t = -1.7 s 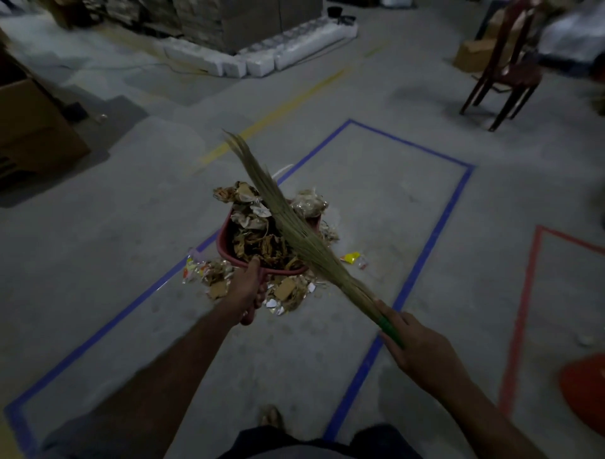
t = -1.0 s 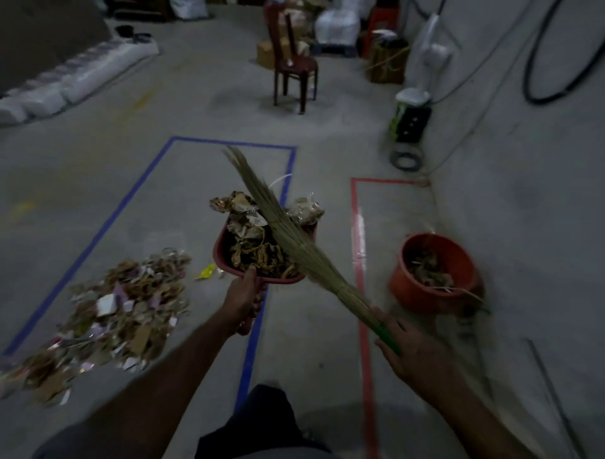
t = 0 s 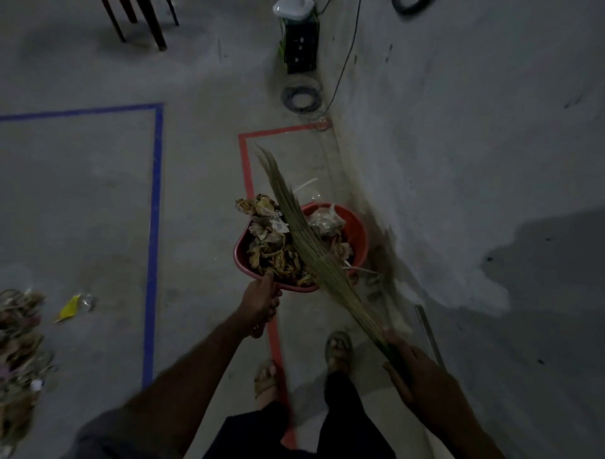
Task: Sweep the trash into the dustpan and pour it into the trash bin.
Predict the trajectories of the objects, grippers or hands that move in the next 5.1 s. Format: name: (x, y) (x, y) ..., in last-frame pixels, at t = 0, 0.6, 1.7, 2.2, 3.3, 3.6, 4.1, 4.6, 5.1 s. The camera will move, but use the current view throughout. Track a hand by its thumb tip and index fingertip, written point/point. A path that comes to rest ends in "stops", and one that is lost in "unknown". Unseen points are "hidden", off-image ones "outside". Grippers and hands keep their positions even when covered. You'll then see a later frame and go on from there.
red plastic dustpan: (274, 259) (308, 244) (309, 252) (315, 250) outside outside outside outside outside
grass broom with green handle: (329, 273) (349, 248) (356, 248) (376, 250) (58, 395) outside outside outside outside
clump of brown scraps and crumpled paper: (276, 242) (299, 246) (321, 246) (321, 246) (321, 246) (321, 246) hidden hidden hidden
left hand: (269, 271)/(278, 296) (308, 250)/(313, 263) (300, 254)/(302, 267) (304, 258)/(309, 273) outside outside outside outside outside
right hand: (383, 370)/(384, 326) (393, 295)/(391, 278) (378, 282)/(380, 274) (419, 319)/(420, 291) (197, 421)/(179, 371) outside outside outside outside

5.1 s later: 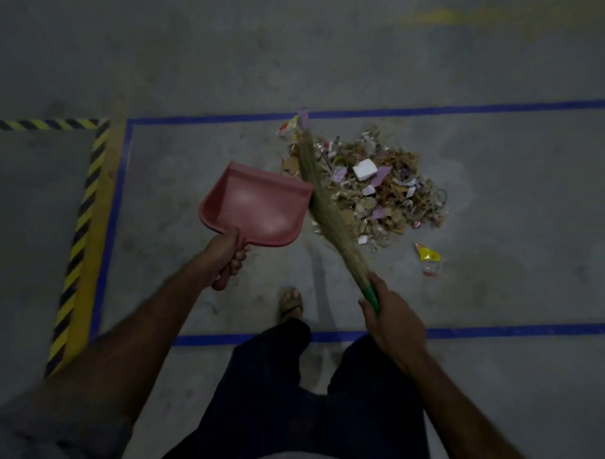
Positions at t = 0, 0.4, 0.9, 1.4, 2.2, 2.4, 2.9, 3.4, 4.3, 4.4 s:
red plastic dustpan: (256, 205) (280, 209) (306, 225) (310, 219) (313, 199) (310, 199) (305, 213) (325, 207) (332, 208) (332, 207)
grass broom with green handle: (338, 231) (325, 220) (356, 217) (399, 259) (401, 232) (400, 227) (381, 200) (359, 229) (359, 235) (358, 233)
pile of cardboard and wrapper scraps: (369, 185) (369, 185) (369, 185) (365, 183) (372, 168) (371, 165) (363, 171) (368, 176) (374, 176) (374, 173)
left hand: (237, 228)/(247, 248) (265, 222)/(271, 239) (296, 235)/(299, 248) (298, 226)/(301, 241) (300, 203)/(299, 220) (296, 203)/(295, 218) (294, 212)/(289, 224) (320, 205)/(314, 216) (326, 210)/(321, 221) (327, 209)/(322, 222)
right hand: (362, 298)/(373, 271) (345, 263)/(352, 247) (384, 245)/(387, 235) (445, 284)/(439, 269) (447, 269)/(446, 254) (430, 272)/(432, 255) (391, 245)/(397, 231) (388, 268)/(386, 253) (378, 279)/(381, 262) (377, 282)/(381, 264)

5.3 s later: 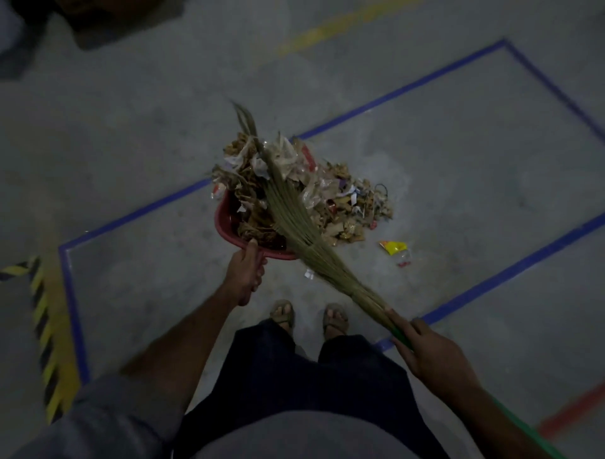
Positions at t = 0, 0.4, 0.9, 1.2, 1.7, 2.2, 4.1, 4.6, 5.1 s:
red plastic dustpan: (253, 221) (245, 218) (239, 266) (306, 326) outside outside outside outside outside
grass broom with green handle: (314, 251) (320, 258) (313, 334) (373, 426) outside outside outside outside outside
clump of cardboard scraps and clear plastic: (263, 189) (261, 171) (285, 200) (351, 236) (556, 391) outside outside stops
left hand: (252, 239)/(264, 263) (244, 239)/(258, 264) (231, 285)/(239, 314) (292, 343)/(292, 375) outside outside outside outside outside
right hand: (396, 352)/(391, 306) (407, 360)/(406, 317) outside/(386, 448) outside outside outside outside outside outside

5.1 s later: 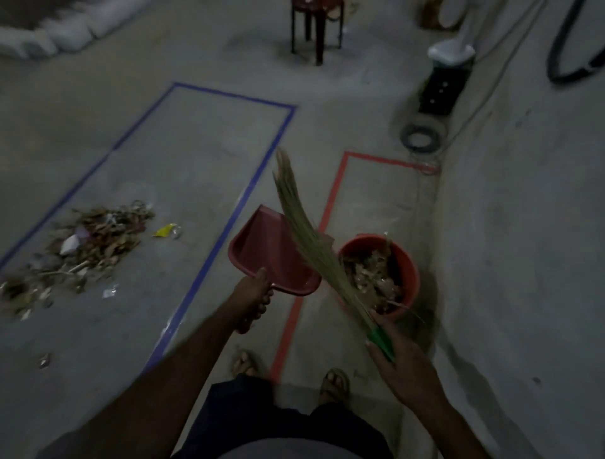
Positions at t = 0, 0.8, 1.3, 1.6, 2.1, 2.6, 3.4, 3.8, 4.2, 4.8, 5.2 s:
red plastic dustpan: (272, 253) outside outside outside outside outside outside outside outside (10, 264) (22, 270)
grass broom with green handle: (323, 260) (31, 298) outside outside outside (52, 294) (74, 254) (45, 257) (27, 236) (42, 226) (69, 228)
pile of cardboard and wrapper scraps: (85, 251) (85, 251) (85, 251) (85, 251) (85, 251) (85, 251) (70, 248) (47, 246) (61, 242) (61, 242) (54, 235)
left hand: (264, 267)/(270, 293) outside outside outside outside outside outside outside outside outside (10, 279)/(5, 285)
right hand: (367, 343)/(371, 310) (105, 343)/(108, 309) (12, 324)/(10, 297) outside/(5, 280) (14, 321)/(16, 312) (76, 300)/(82, 291) (93, 259)/(97, 251) (65, 268)/(61, 257) (40, 258)/(46, 245) (58, 241)/(61, 231) (93, 234)/(89, 228)

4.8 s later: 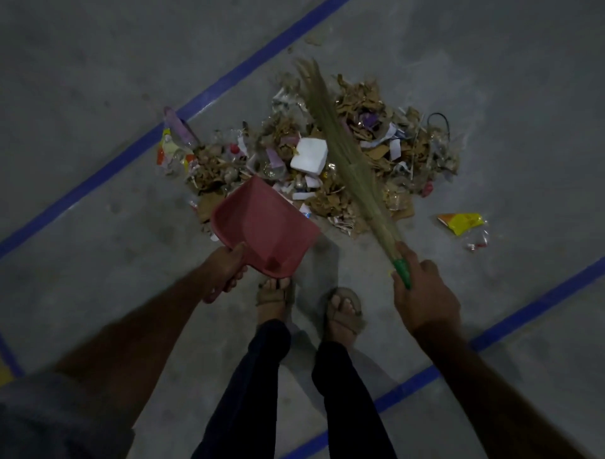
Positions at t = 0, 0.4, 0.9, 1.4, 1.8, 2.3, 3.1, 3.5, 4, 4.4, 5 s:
red plastic dustpan: (264, 228) (248, 197) (278, 200) (290, 209) (305, 205) (310, 209) hidden hidden hidden hidden hidden
grass broom with green handle: (361, 185) (357, 164) (333, 224) (398, 208) (361, 233) (376, 251) hidden hidden hidden hidden hidden
pile of cardboard and wrapper scraps: (317, 156) (328, 159) (331, 155) (327, 152) (327, 156) (408, 203) stops
white foam block: (309, 155) (309, 155) (282, 198) (285, 207) (299, 211) (308, 217) (303, 204) (259, 275) outside outside outside
left hand: (243, 241)/(245, 267) (228, 205)/(224, 222) (262, 205)/(256, 224) (272, 215)/(265, 233) (293, 214)/(291, 230) (294, 230)/(297, 254) outside unknown
right hand: (396, 271)/(407, 240) (410, 225)/(406, 200) (404, 302)/(394, 275) (431, 293)/(435, 265) (413, 304)/(410, 275) (440, 368)/(440, 333) unknown

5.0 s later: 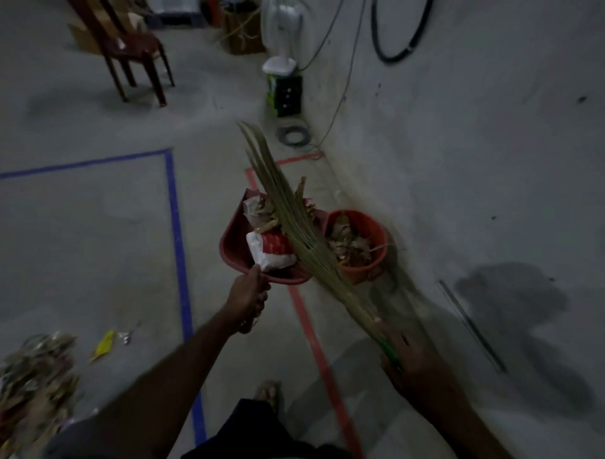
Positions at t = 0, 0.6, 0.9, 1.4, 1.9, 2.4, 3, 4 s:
red plastic dustpan: (267, 240) (355, 211) (357, 221) (349, 236) (349, 228) (352, 206) (294, 220) outside
grass broom with green handle: (317, 257) (390, 221) (389, 222) (370, 239) (392, 228) (390, 193) (327, 193) (39, 424)
white foam block: (270, 251) (357, 217) (359, 225) hidden hidden hidden hidden hidden
left hand: (258, 264)/(267, 289) (350, 224)/(357, 240) (354, 226)/(361, 239) (344, 241)/(349, 245) (342, 233)/(345, 241) (345, 218)/(356, 233) (301, 243)/(322, 255) outside
right hand: (382, 369)/(377, 323) (438, 286)/(434, 255) (427, 255)/(423, 247) (408, 267)/(404, 258) (437, 267)/(433, 253) (433, 238)/(429, 220) (393, 229)/(379, 211) (177, 386)/(149, 366)

